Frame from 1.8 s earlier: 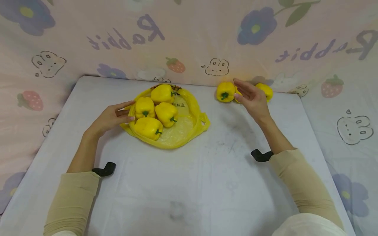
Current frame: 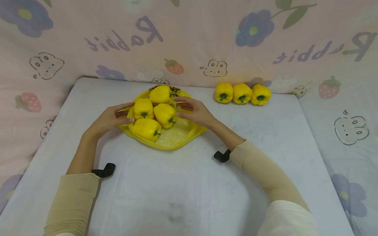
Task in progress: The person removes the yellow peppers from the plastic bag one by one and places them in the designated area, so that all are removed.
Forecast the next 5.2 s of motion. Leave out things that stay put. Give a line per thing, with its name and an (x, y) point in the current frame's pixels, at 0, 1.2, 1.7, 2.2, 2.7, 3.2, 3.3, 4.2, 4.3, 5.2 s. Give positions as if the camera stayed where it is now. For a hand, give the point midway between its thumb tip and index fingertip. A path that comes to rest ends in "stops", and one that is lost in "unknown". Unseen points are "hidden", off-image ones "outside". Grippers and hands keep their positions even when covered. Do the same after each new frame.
yellow bell pepper: (165, 115) (165, 115) (168, 114) (176, 108) (187, 104) (200, 104) (202, 104) (217, 106) (219, 106) (226, 109)
right hand: (177, 106) (164, 111) (167, 110) (176, 104) (188, 101) (201, 101) (203, 101) (219, 103) (221, 103) (227, 106)

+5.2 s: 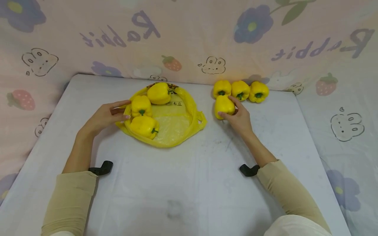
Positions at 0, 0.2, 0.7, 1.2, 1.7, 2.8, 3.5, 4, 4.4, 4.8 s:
right hand: (225, 104) (226, 103) (227, 102) (232, 95) (221, 90) (186, 87) (171, 86) (163, 86) (159, 89) (157, 92)

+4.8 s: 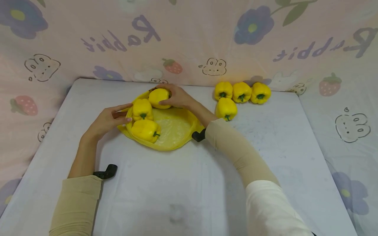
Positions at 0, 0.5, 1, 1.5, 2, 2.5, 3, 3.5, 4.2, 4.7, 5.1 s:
yellow bell pepper: (160, 98) (161, 98) (165, 94) (174, 91) (191, 90) (210, 88) (226, 87) (238, 91) (248, 97) (248, 105) (247, 109)
right hand: (158, 95) (158, 94) (163, 89) (172, 86) (190, 85) (211, 83) (227, 81) (240, 85) (253, 92) (252, 100) (250, 103)

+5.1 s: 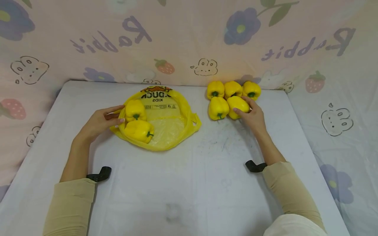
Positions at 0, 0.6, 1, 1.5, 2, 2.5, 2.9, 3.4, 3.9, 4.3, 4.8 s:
right hand: (240, 102) (241, 99) (243, 96) (231, 93) (213, 94) (196, 93) (183, 96) (169, 98) (155, 97) (147, 101) (137, 105)

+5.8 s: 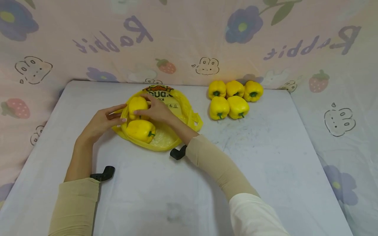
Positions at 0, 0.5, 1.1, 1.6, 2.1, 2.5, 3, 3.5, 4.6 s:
yellow bell pepper: (138, 107) (144, 103) (158, 98) (174, 96) (185, 96) (201, 96) (217, 94) (236, 93) (257, 95)
right hand: (137, 103) (142, 99) (157, 93) (173, 91) (185, 91) (201, 91) (218, 90) (238, 88) (263, 90)

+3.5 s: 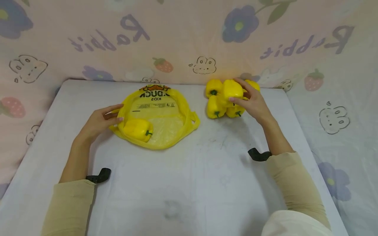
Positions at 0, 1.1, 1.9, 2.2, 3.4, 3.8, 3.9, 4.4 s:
yellow bell pepper: (233, 92) (253, 94) (255, 103) (254, 105) stops
right hand: (235, 87) (260, 89) (260, 98) (261, 100) (261, 100) (263, 94) (261, 93) (252, 94)

